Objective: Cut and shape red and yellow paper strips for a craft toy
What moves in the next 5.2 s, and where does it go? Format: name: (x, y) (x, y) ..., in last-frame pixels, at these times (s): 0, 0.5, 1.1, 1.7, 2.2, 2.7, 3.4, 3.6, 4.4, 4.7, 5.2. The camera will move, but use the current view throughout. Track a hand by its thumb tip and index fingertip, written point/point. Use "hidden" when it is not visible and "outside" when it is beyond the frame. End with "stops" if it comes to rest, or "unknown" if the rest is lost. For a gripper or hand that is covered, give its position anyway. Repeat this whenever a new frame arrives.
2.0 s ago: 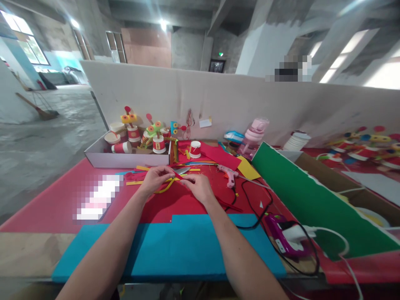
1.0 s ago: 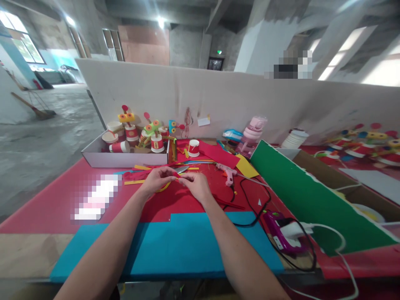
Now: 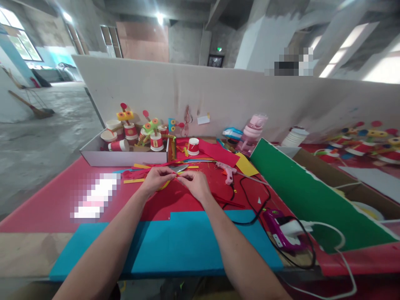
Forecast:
long red paper strip: (177, 175) (178, 176) (178, 176) (178, 176) (177, 173) (172, 173) (177, 172) (174, 174) (176, 166) (181, 164) (181, 168)
left hand: (177, 175)/(176, 176) (174, 174)/(172, 176) (175, 175)/(173, 177) (169, 170)/(167, 171) (168, 168)/(167, 169) (171, 171)/(168, 176) (176, 172)/(175, 174) (181, 175)/(177, 180) (173, 164)/(171, 169) (177, 168)/(176, 172) (183, 172)/(181, 174)
right hand: (178, 177)/(177, 178) (178, 178)/(177, 180) (176, 179)/(176, 182) (178, 180)/(178, 182) (180, 177)/(180, 181) (175, 178)/(176, 182) (178, 175)/(176, 179) (177, 176)/(175, 180) (179, 170)/(176, 171) (185, 167)/(183, 173) (183, 173)/(183, 178)

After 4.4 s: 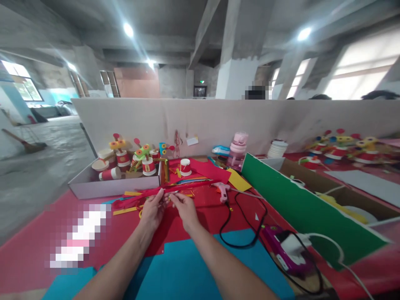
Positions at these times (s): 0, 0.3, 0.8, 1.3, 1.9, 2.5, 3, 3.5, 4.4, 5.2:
long red paper strip: (168, 190) (172, 187) (172, 192) (176, 190) (176, 187) (174, 190) (174, 192) (176, 190) (173, 189) (163, 200)
left hand: (164, 188)/(163, 193) (168, 191)/(168, 196) (174, 196)/(173, 198) (170, 194)/(168, 194) (164, 191)/(163, 191) (169, 193)/(167, 195) (173, 196)/(170, 198) (168, 194)/(166, 197) (160, 190)/(158, 192) (170, 202)/(170, 207)
right hand: (171, 194)/(168, 195) (176, 190)/(175, 196) (175, 196)/(175, 202) (180, 191)/(178, 196) (187, 187)/(185, 191) (179, 192)/(178, 197) (177, 194)/(176, 197) (184, 189)/(182, 194) (204, 179)/(204, 182) (172, 206)/(168, 202)

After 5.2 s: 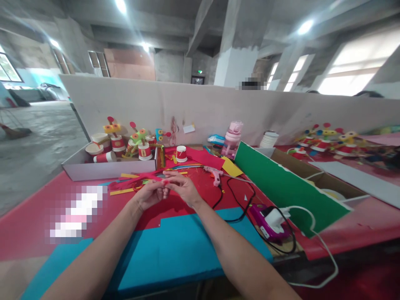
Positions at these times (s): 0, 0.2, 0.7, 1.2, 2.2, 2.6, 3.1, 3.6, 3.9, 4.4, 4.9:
long red paper strip: (160, 179) (174, 161) (166, 171) (167, 178) (161, 172) (166, 179) (166, 177) (172, 166) (165, 173) (153, 170) (161, 169)
left hand: (166, 181)/(166, 187) (166, 176)/(166, 183) (160, 172)/(158, 173) (168, 178)/(166, 183) (156, 170)/(155, 178) (167, 178)/(165, 186) (160, 174)/(158, 183) (142, 166)/(141, 173) (166, 180)/(164, 186) (148, 166)/(148, 174) (149, 170)/(149, 181)
right hand: (168, 183)/(165, 181) (184, 169)/(180, 172) (176, 174)/(176, 177) (171, 178)/(173, 186) (205, 163)/(198, 173) (170, 176)/(170, 190) (178, 173)/(179, 182) (192, 166)/(191, 177) (180, 172)/(179, 182) (197, 166)/(195, 177) (183, 165)/(183, 167)

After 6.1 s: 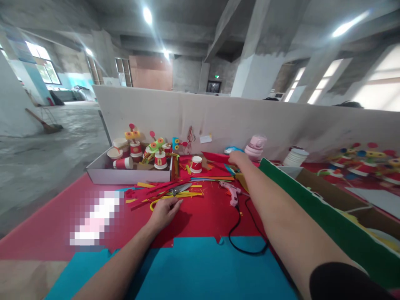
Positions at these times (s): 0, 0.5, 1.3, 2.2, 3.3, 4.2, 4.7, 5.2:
red paper sheet: (219, 159) (175, 203) (186, 223) (187, 214) (180, 231) (182, 230) (187, 224) (188, 221)
left hand: (183, 202)/(174, 211) (156, 191)/(158, 189) (182, 228)/(187, 221) (169, 225)/(176, 220) (177, 243)/(179, 224) (166, 240)/(180, 221) (164, 227)/(168, 230) (162, 225)/(148, 232)
right hand: (232, 160)/(231, 159) (202, 211)/(193, 200) (196, 230)/(184, 221) (205, 220)/(203, 206) (180, 246)/(180, 223) (179, 244)/(187, 223) (208, 225)/(210, 230) (216, 223)/(218, 223)

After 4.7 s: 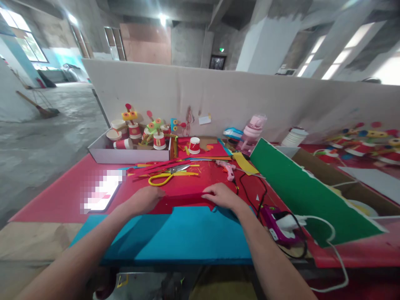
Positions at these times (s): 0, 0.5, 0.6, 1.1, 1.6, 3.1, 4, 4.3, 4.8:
left hand: (164, 198)/(167, 201) (162, 196)/(150, 202) (162, 196)/(151, 201) (160, 194)/(152, 200) (158, 193)/(153, 198) (158, 193)/(156, 187) (163, 200)/(183, 201) stops
right hand: (203, 196)/(204, 201) (210, 195)/(212, 196) (212, 192)/(213, 194) (212, 191)/(214, 191) (211, 190)/(214, 190) (212, 191)/(215, 183) (210, 187)/(211, 174) (177, 226)/(181, 199) (207, 213)/(204, 195)

